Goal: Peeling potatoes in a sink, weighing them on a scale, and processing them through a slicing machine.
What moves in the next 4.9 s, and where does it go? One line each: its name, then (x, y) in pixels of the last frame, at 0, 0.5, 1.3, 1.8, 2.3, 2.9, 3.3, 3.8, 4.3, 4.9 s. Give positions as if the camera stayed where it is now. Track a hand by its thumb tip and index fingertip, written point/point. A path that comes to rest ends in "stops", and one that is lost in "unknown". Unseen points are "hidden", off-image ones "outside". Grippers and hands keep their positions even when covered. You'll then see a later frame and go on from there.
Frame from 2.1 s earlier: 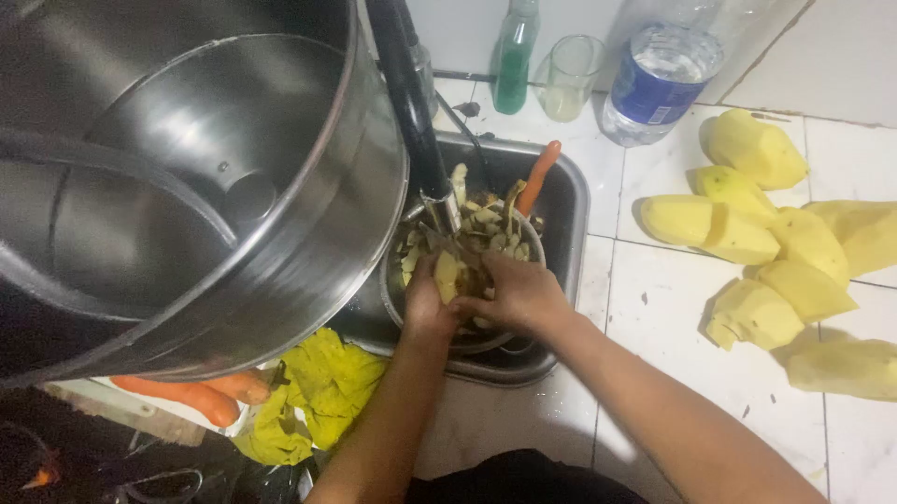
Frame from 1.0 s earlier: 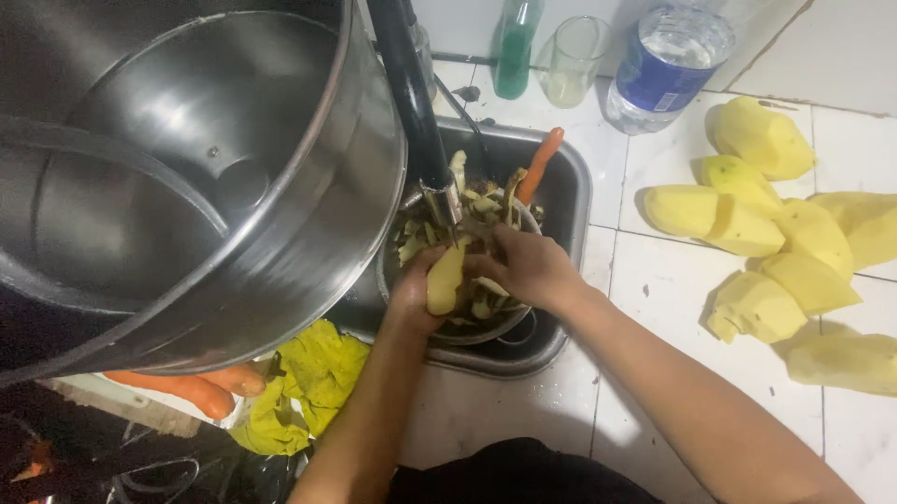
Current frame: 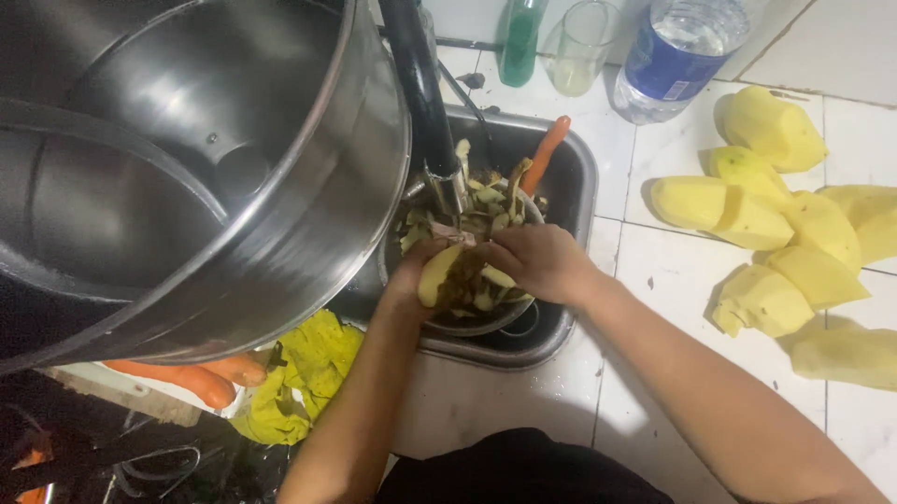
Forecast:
small flat peeled potato: (446, 276) (458, 260) (450, 256) (453, 249) (446, 256) (439, 257) (450, 267) stops
kitchen knife with dark handle: (462, 237) (486, 218) hidden hidden (461, 242) (451, 236) hidden hidden hidden hidden
left hand: (444, 237)/(467, 235) (443, 232)/(465, 229) (438, 229)/(467, 225) (432, 227)/(449, 221) (427, 236)/(447, 231) (419, 236)/(437, 224) (442, 241)/(466, 232) (442, 236)/(466, 228) stops
right hand: (485, 250)/(503, 256) (459, 277)/(497, 238) (466, 291)/(489, 245) (460, 281)/(483, 274) (453, 287)/(481, 266) (468, 260)/(470, 288) (462, 290)/(492, 239) (462, 290)/(495, 244) (460, 288)/(485, 251) (460, 286)/(480, 232)

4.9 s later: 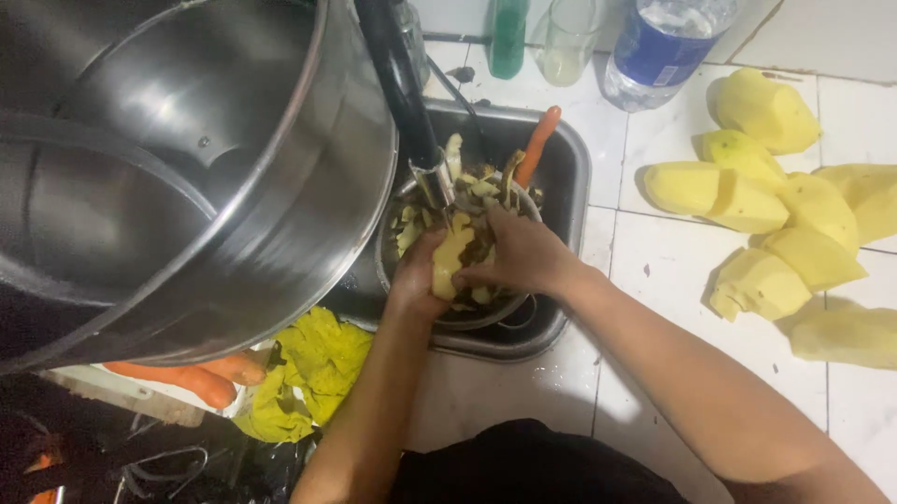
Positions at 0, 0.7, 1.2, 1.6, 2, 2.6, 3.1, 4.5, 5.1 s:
small flat peeled potato: (451, 258) (446, 256) (448, 238) (451, 250) (450, 239) (462, 252) (558, 290) outside outside
kitchen knife with dark handle: hidden (465, 231) hidden hidden hidden hidden hidden outside (795, 330)
large peeled potato: (861, 202) (861, 202) (861, 202) (861, 202) (861, 202) (861, 202) (861, 202) (872, 229) (686, 307)
left hand: (441, 229)/(460, 219) (436, 223)/(458, 217) (433, 229)/(444, 214) (437, 220)/(460, 215) (430, 218)/(450, 212) (433, 229)/(450, 221) (413, 244)/(426, 249) (515, 333)/(496, 299) (674, 327)/(651, 303)
right hand: (459, 279)/(478, 225) (453, 282)/(484, 256) (457, 278)/(470, 284) (452, 284)/(481, 250) (452, 280)/(477, 285) (460, 267)/(470, 243) (553, 319)/(577, 260) (892, 214)/(885, 215) (764, 343)/(771, 339)

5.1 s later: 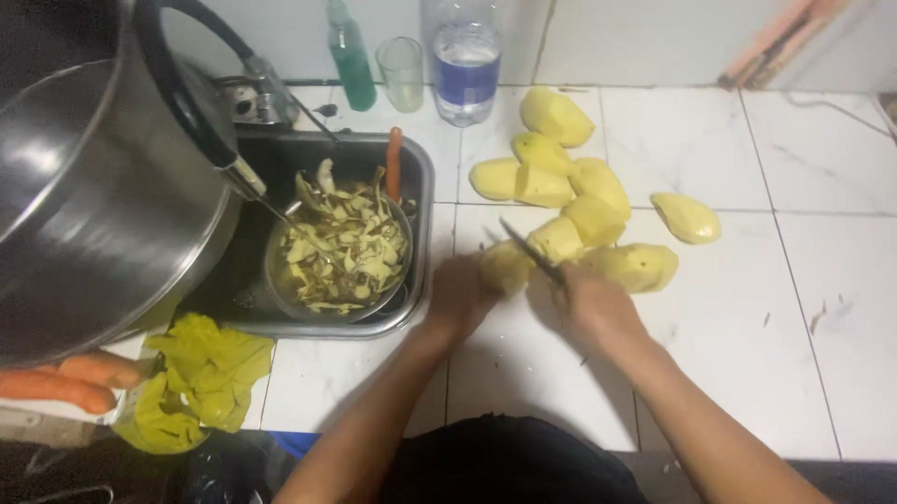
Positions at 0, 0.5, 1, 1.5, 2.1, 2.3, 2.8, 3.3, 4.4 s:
kitchen knife with dark handle: (535, 256) (516, 259) (518, 296) (604, 291) (757, 297) (751, 280) stops
large peeled potato: (505, 267) (502, 268) (516, 270) (552, 236) stops
oblong brown potato: hidden hidden hidden hidden hidden hidden hidden (745, 291) (481, 310)
angular peeled potato chunk: (555, 241) (555, 241) (555, 241) (557, 192) stops
left hand: (509, 290)/(492, 274) (500, 302)/(480, 281) (513, 309)/(493, 259) (537, 266)/(521, 222) (340, 294)/(320, 266) (349, 278)/(333, 244) (364, 290)/(364, 267) (327, 292)/(324, 284) (289, 285)/(280, 266)
right hand: (558, 284)/(568, 281) (540, 303)/(553, 298) (525, 325)/(535, 327) (613, 336)/(619, 322) (746, 332)/(792, 318) (580, 362)/(592, 332) (396, 382)/(399, 356) (502, 316)/(507, 294) (494, 354)/(499, 278)

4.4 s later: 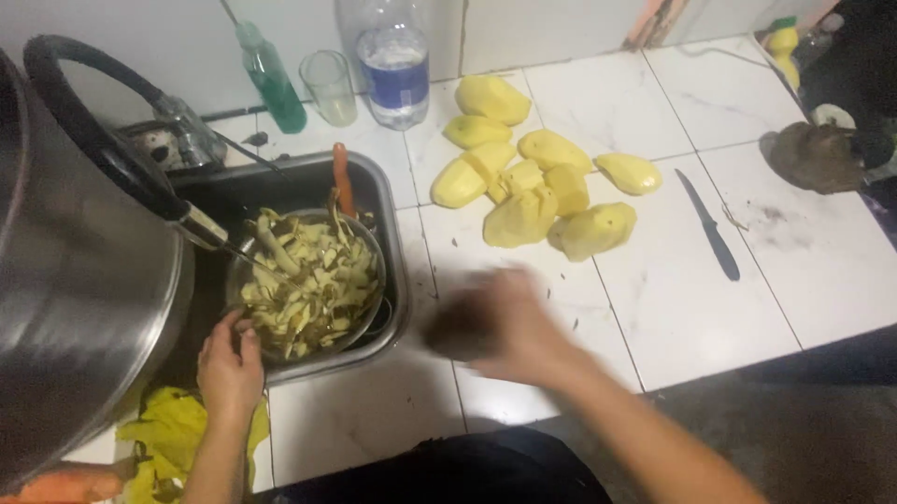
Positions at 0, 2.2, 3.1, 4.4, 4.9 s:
kitchen knife with dark handle: (709, 225) (749, 239) (747, 245) hidden (289, 280)
oblong brown potato: (461, 326) (302, 299) (286, 300) (301, 294) (303, 311)
left hand: (252, 333)/(238, 314) (269, 329)/(253, 311) (288, 303)/(269, 287) (280, 288)/(306, 271) (278, 288)/(302, 275)
right hand: (481, 365)/(473, 287) (771, 266)/(770, 278) (720, 274)/(736, 265) (312, 288)/(331, 263) (289, 305)/(324, 292)

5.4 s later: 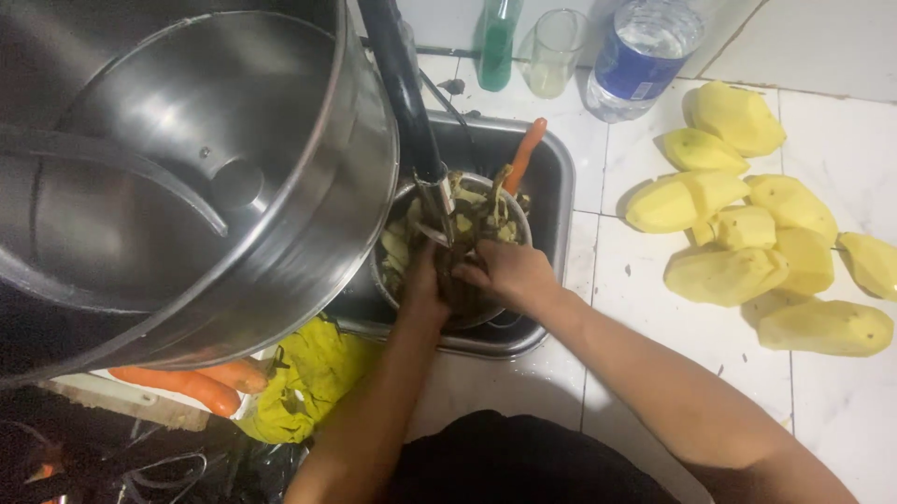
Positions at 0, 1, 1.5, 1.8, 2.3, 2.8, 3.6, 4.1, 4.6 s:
kitchen knife with dark handle: (443, 239) (470, 197) (448, 233) (434, 255) (476, 207) (427, 245) (475, 210) hidden hidden
oblong brown potato: (455, 269) (448, 253) (451, 250) (448, 240) (444, 251) (437, 244) (462, 264) (465, 249) (461, 234)
left hand: (430, 234)/(451, 228) (425, 230)/(455, 228) (425, 232)/(454, 228) (418, 224)/(449, 221) (418, 236)/(447, 225) (405, 243)/(435, 232) (444, 246)/(469, 235) (444, 240)/(468, 232) (435, 228)/(456, 218)
right hand: (454, 279)/(484, 264) (457, 253)/(482, 233) (451, 288)/(484, 261) (446, 287)/(470, 271) (472, 251)/(490, 235) (435, 297)/(464, 273) (477, 283)/(507, 239) (465, 299)/(497, 255) (461, 282)/(484, 262)

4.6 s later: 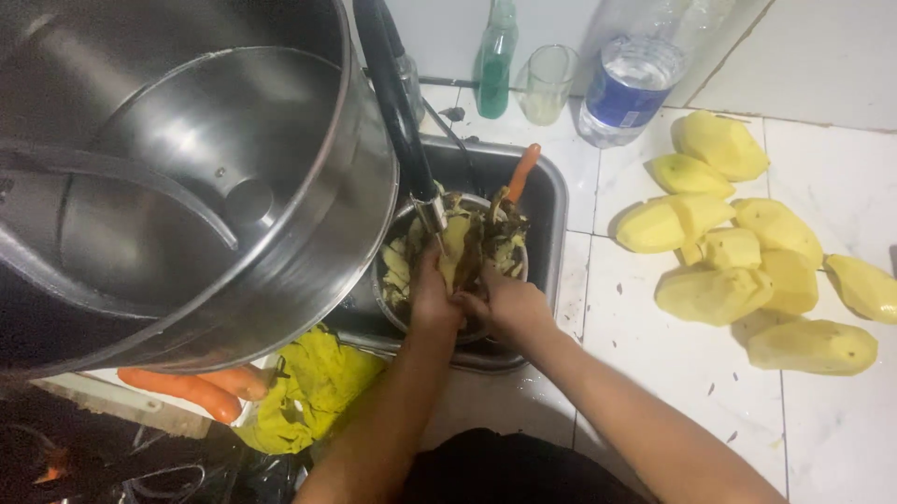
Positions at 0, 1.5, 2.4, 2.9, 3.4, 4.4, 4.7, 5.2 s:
kitchen knife with dark handle: hidden (471, 252) (459, 258) (476, 225) (463, 272) (466, 212) (462, 228) hidden
oblong brown potato: (458, 252) (451, 283) (459, 299) (459, 281) (461, 277) (450, 278) (453, 276) (448, 256)
left hand: (434, 246)/(454, 236) (442, 259)/(463, 245) (448, 276)/(464, 265) (444, 258)/(468, 242) (442, 264)/(469, 260) (434, 259)/(456, 259) (443, 257)/(470, 252) (423, 254)/(445, 245)
right hand: (457, 298)/(480, 279) (487, 269)/(502, 268) (490, 302)/(502, 272) (472, 283)/(492, 244) (461, 321)/(490, 273) (467, 284)/(488, 235) (460, 304)/(492, 267) (447, 300)/(468, 309)

